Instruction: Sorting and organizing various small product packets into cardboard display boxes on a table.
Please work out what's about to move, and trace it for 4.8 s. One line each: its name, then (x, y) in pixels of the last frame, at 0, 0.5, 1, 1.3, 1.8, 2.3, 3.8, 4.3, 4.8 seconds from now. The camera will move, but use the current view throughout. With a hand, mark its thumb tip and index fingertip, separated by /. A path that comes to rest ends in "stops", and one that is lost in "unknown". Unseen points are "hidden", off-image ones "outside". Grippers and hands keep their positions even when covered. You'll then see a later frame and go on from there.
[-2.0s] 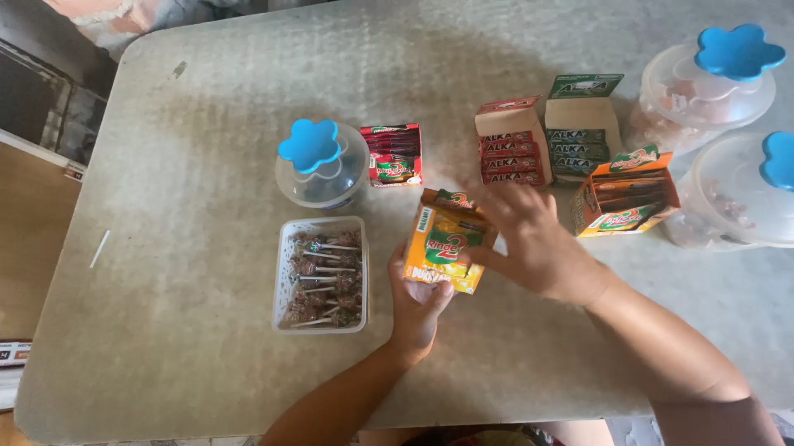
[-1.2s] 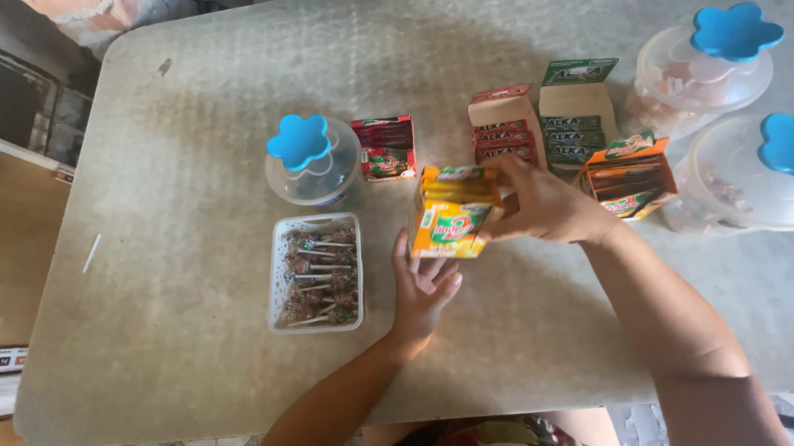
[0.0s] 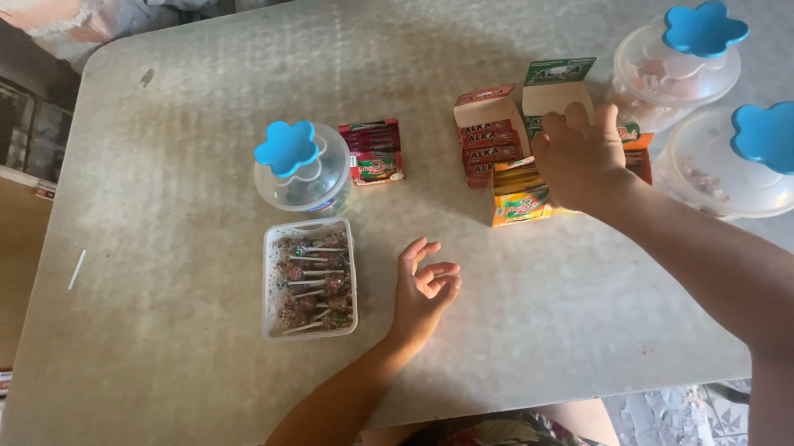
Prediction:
yellow drink-mix display box: (521, 195) (521, 195) (521, 195) (521, 195) (521, 195) (521, 195) (472, 194) (380, 142) (371, 139)
orange drink-mix display box: (630, 159) (626, 156) (594, 169) stops
red Manzana display box: (372, 152) (372, 152) (367, 152) (385, 155) (442, 238) (432, 241) (496, 292) (495, 284) (487, 277)
left hand: (459, 282)/(423, 242) (460, 285)/(432, 245) (461, 286)/(445, 252) (462, 285)/(442, 250) (379, 273)/(424, 220) (391, 260)/(438, 231) (454, 302)/(483, 257) (450, 285)/(488, 255) (437, 282)/(497, 258)
right hand: (557, 195)/(556, 148) (549, 206)/(546, 144) (398, 177)/(377, 104) (408, 174)/(403, 125) (472, 264)/(467, 206) (513, 239)/(500, 149) (465, 151)/(445, 158) (366, 113)/(358, 116) (515, 112)/(498, 92)

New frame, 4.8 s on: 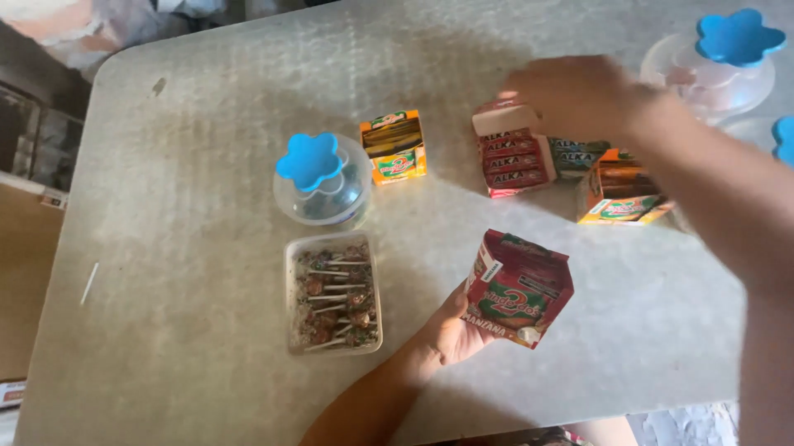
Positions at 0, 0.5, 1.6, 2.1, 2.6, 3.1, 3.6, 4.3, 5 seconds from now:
orange drink-mix display box: (620, 193) (627, 191) (453, 127) stops
red Manzana display box: (516, 290) (518, 291) (521, 288) (512, 285) (481, 257) (486, 259) (479, 258) (479, 266) (530, 323)
red Manzana packet: hidden hidden hidden hidden hidden (498, 207) (501, 190) (481, 212) (408, 258)
left hand: (465, 296)/(523, 269) (472, 297)/(528, 263) (468, 297)/(527, 261) (466, 288)/(521, 258) (438, 268)/(475, 236) (438, 272)/(478, 245) (433, 272)/(472, 243) (433, 286)/(462, 251) (468, 326)/(529, 308)
right hand: (539, 119)/(520, 99) (648, 145)/(600, 145) (453, 86)/(429, 97) (444, 91)/(423, 65) (483, 266)/(477, 219) (503, 180)/(492, 178) (521, 157)/(509, 154) (497, 183)/(488, 187) (412, 229)/(403, 236)

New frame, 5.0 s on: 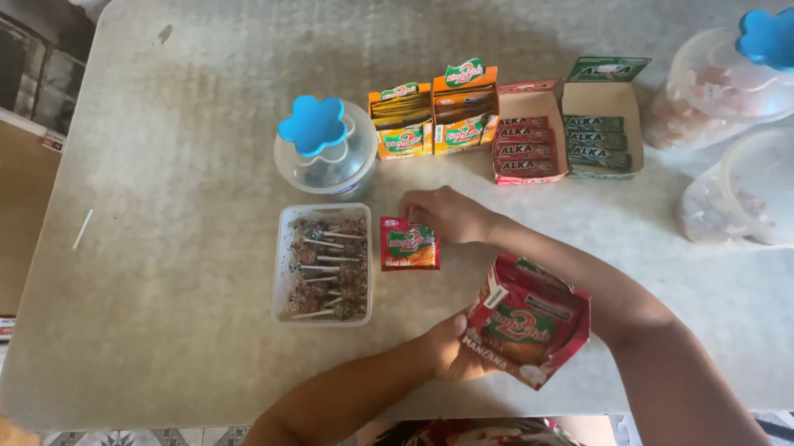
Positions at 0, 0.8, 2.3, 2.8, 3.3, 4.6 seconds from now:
red Manzana display box: (526, 322) (484, 267) (485, 270) (478, 266) (491, 266) (483, 267)
left hand: (462, 319)/(526, 307) (440, 285)/(475, 246) (448, 290)/(475, 241) (445, 287)/(468, 242) (443, 283)/(493, 248) (453, 291)/(474, 247)
right hand: (416, 214)/(406, 220) (491, 267)/(484, 224) (495, 272)/(488, 224) (483, 269)/(484, 227) (550, 167)/(547, 158) (493, 268)/(492, 221)

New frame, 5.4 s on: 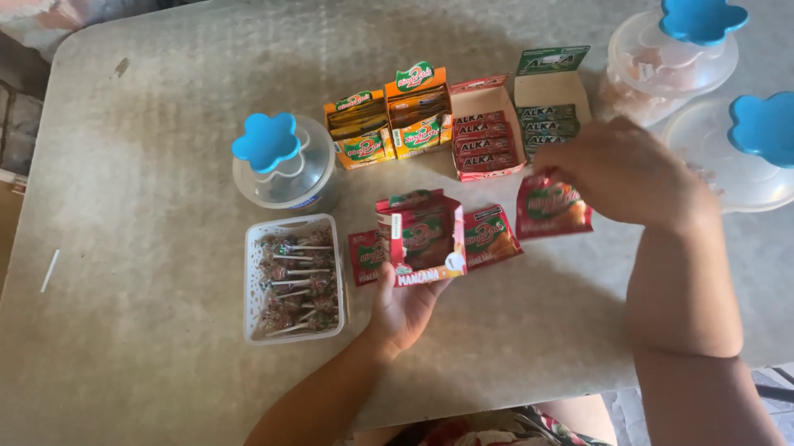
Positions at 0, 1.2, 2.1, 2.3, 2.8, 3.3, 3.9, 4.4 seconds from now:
red Manzana display box: (421, 239) (413, 243) (452, 272) (455, 271) (440, 252) (437, 248) (454, 266) (457, 261)
red Manzana packet: (553, 206) (556, 226) (556, 226) (556, 226) (556, 226) (556, 226) (556, 226) hidden
red Manzana packet: hidden hidden hidden (451, 259) (531, 177) (549, 214) (546, 221) (546, 221)
left hand: (385, 265)/(425, 228) (377, 268)/(389, 226) (439, 307)/(441, 250) (437, 307)/(438, 245) (400, 281)/(433, 225) (397, 269)/(424, 230) (433, 299)/(436, 254) (417, 292)/(436, 237)
right hand: (551, 174)/(543, 181) (486, 269)/(486, 243) (450, 240)/(451, 224) (453, 237)/(455, 223) (545, 152)/(542, 148) (538, 196)/(526, 178) (450, 244)/(456, 220) (517, 157)/(506, 157)

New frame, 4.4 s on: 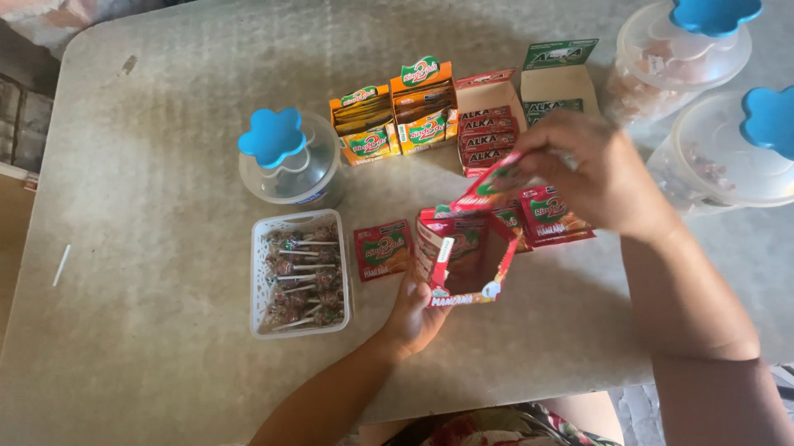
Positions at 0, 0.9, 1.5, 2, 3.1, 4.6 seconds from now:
red Manzana display box: (465, 258) (429, 240) (458, 271) (442, 252) (437, 247) (511, 343)
red Manzana packet: (493, 185) (499, 227) (503, 226) stops
red Manzana packet: hidden hidden hidden (489, 171) hidden (425, 239)
left hand: (425, 288)/(443, 234) (393, 267)/(411, 229) (442, 309)/(445, 249) (405, 289)/(432, 221) (400, 285)/(407, 249) (453, 356)/(495, 305)
right hand: (527, 152)/(516, 152) (488, 201)/(479, 193) (454, 235)/(456, 232) (508, 158)/(513, 144) (471, 192)/(463, 179) (368, 228)/(359, 221)

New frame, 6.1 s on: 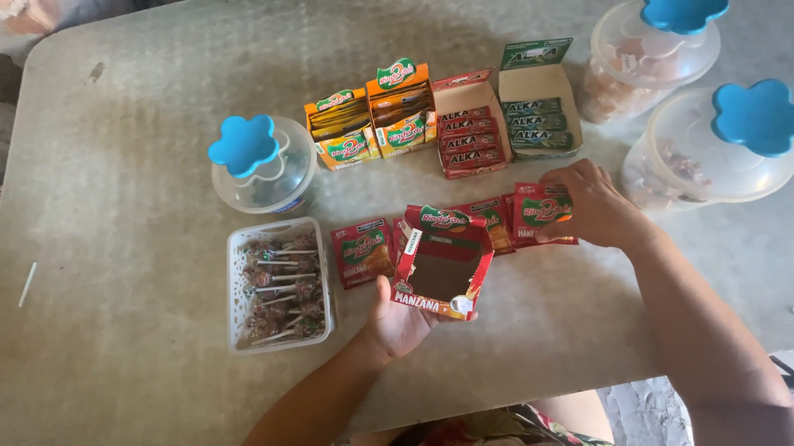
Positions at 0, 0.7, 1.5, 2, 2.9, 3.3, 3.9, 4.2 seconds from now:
red Manzana display box: (442, 264) (442, 263) (446, 267) (449, 267) (456, 269) (470, 278) stops
red Manzana packet: (543, 211) (552, 167) (580, 175) (562, 181) (562, 185) (540, 213) (467, 261) (465, 267)
left hand: (378, 281)/(450, 253) (383, 274)/(432, 255) (386, 282)/(448, 257) (390, 280)/(450, 254) (396, 281)/(453, 258) (415, 279)/(452, 257) (407, 272)/(445, 246) (396, 270)/(445, 245)
right hand: (539, 238)/(543, 181) (563, 167)/(559, 164) (586, 174)/(583, 168) (555, 183)/(558, 178) (560, 184)/(562, 183) (522, 231)/(531, 187) (488, 240)/(477, 184) (473, 254)/(454, 213)

